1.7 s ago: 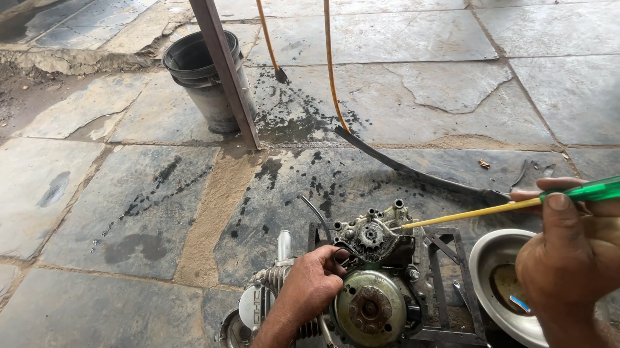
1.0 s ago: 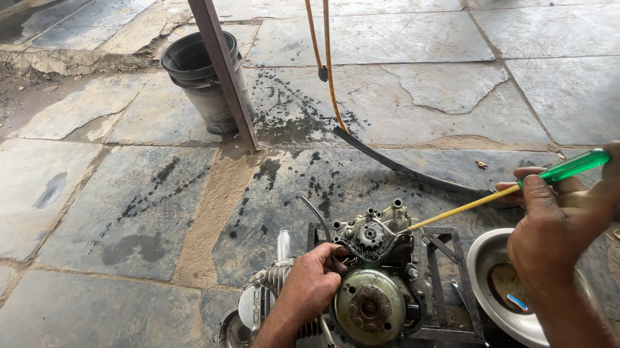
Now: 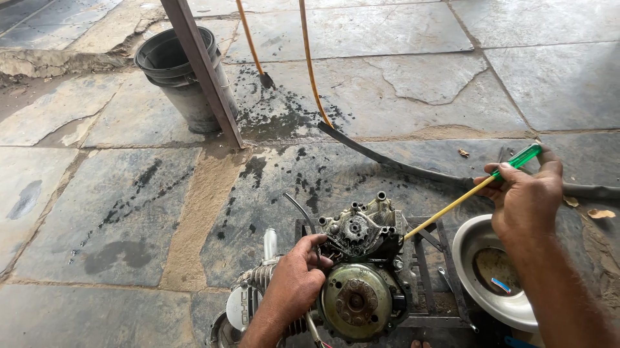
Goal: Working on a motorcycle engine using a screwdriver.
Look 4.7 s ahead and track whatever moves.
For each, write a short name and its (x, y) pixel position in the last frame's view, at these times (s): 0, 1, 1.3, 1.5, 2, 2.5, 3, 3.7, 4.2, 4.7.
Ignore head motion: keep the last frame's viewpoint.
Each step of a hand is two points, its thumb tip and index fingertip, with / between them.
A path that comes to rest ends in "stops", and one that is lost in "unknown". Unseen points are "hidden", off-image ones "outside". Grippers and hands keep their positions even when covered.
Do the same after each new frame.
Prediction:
long screwdriver with green handle and yellow shaft: (475, 189) (467, 192) (468, 192) (468, 190) (470, 191) (471, 194) (469, 193) (467, 193) (501, 190) (494, 203)
left hand: (312, 278)/(323, 237) (317, 280)/(333, 247) (313, 280)/(326, 243) (313, 277)/(321, 236) (315, 276)/(317, 229) (316, 284)/(319, 228) (318, 282)/(315, 225) (319, 281)/(303, 223) (324, 279)/(312, 222) (321, 279)/(314, 225)
right hand: (507, 165)/(537, 144) (494, 170)/(510, 149) (495, 170)/(515, 149) (496, 169)/(520, 149) (498, 171)/(523, 148) (499, 171)/(517, 149) (497, 172)/(518, 151) (492, 171)/(517, 150) (540, 163)/(571, 139) (536, 176)/(536, 156)

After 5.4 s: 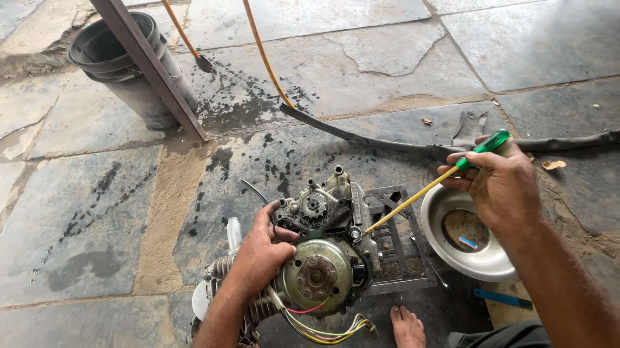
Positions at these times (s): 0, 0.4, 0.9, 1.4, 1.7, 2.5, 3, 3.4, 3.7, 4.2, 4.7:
long screwdriver with green handle and yellow shaft: (438, 181) (430, 188) (444, 177) (434, 178) (431, 183) (427, 186) (427, 188) (426, 190) (429, 191) (438, 187) (460, 207)
left hand: (289, 251)/(273, 204) (300, 231)/(294, 209) (334, 242)/(322, 235) (338, 239)/(335, 233) (338, 237)/(334, 232) (337, 236)/(334, 230) (336, 236)/(333, 228) (336, 235)/(332, 228) (335, 236)/(331, 228) (335, 237)/(317, 192) outside
right hand: (472, 153)/(478, 140) (470, 156)/(469, 148) (485, 147)/(482, 129) (473, 149)/(470, 132) (468, 153)/(464, 136) (467, 156)/(464, 142) (463, 156)/(458, 142) (463, 158)/(456, 146) (465, 159)/(457, 146) (478, 156)/(469, 143) (506, 170)/(503, 157)

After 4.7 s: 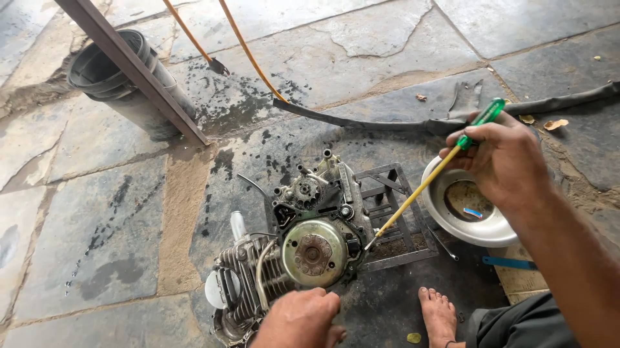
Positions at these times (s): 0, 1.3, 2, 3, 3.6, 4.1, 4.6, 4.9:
long screwdriver with green handle and yellow shaft: (436, 172) (490, 257) outside hidden hidden hidden (454, 333) (506, 306)
left hand: (339, 338)/(323, 318) (359, 279)/(349, 288) (318, 321)/(290, 319) (287, 302)/(291, 292) (289, 292)/(288, 290) (283, 288)/(283, 284) (289, 299)/(274, 278) (298, 298)/(265, 271)
right hand: (473, 130)/(471, 119) (504, 254)/(508, 234) outside unknown

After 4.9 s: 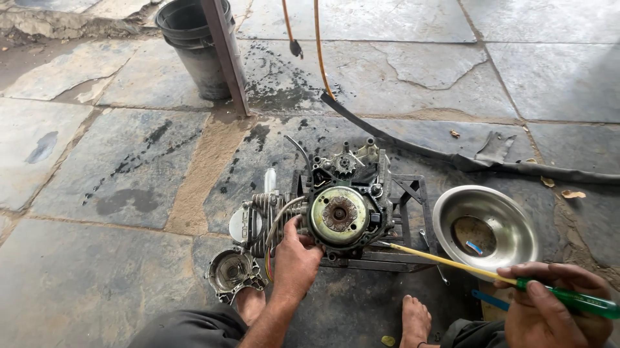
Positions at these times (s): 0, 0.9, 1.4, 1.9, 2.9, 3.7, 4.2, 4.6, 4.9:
long screwdriver with green handle and yellow shaft: (504, 279) (469, 259) (512, 257) (480, 249) (479, 297) (457, 282) (457, 263) (464, 255) (462, 257)
left hand: (323, 245)/(300, 217) (334, 246)/(338, 221) (357, 254)/(360, 240) (351, 251)/(351, 242) (353, 257)/(352, 243) (371, 263)/(372, 249) (369, 262)/(371, 251) (367, 262)/(364, 259) (381, 277)/(376, 254)
right hand: (540, 286)/(550, 273) (525, 251)/(519, 239) (558, 256)/(553, 250) (495, 251)/(485, 241) (418, 257)/(412, 250) (394, 257)/(384, 257) (410, 246)/(390, 255) (427, 243)/(404, 258) (427, 244)/(406, 263)

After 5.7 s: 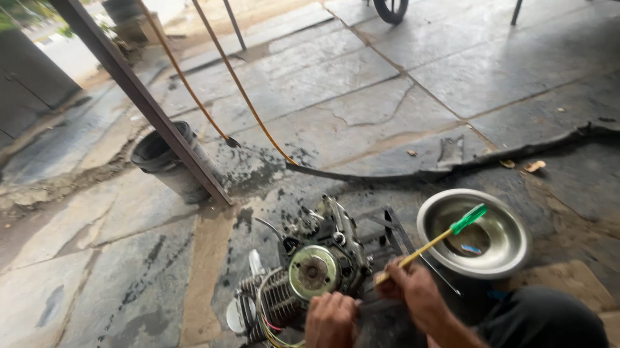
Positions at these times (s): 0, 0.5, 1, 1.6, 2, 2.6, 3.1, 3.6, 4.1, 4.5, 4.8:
long screwdriver with green handle and yellow shaft: (432, 243) (432, 224) (424, 221) (427, 220) (426, 216) (428, 219) (428, 227) (425, 225) (430, 228) stops
left hand: (357, 301)/(348, 307) (336, 292)/(326, 277) stops
right hand: (390, 264)/(385, 272) (390, 234)/(385, 243) (382, 231)/(376, 237) (385, 230)/(378, 236) (381, 229)/(377, 233) (380, 231)/(376, 236) (384, 237)/(379, 241) (382, 234)/(378, 238) (383, 233)/(379, 235) stops

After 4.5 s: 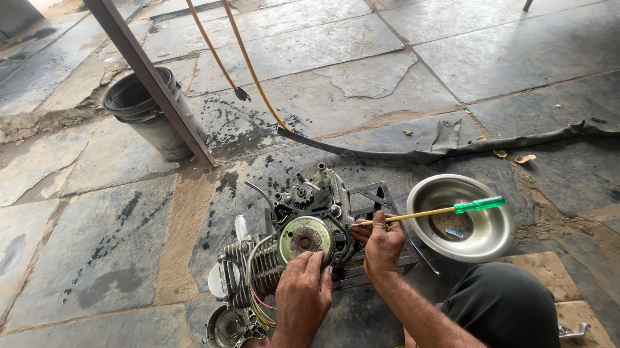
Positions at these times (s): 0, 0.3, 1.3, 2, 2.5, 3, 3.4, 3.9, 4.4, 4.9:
long screwdriver with green handle and yellow shaft: (429, 213) (430, 212) (425, 207) (418, 202) (409, 199) (405, 199) (418, 214) (418, 222) stops
right hand: (380, 213)/(376, 215) (380, 211)/(376, 214) (376, 209)/(371, 214) (372, 208)/(367, 212) (368, 207)/(364, 212) (370, 210)/(367, 216) (380, 219)/(374, 226) (376, 229)/(371, 232) (374, 231)/(370, 236) (372, 233)/(367, 237)

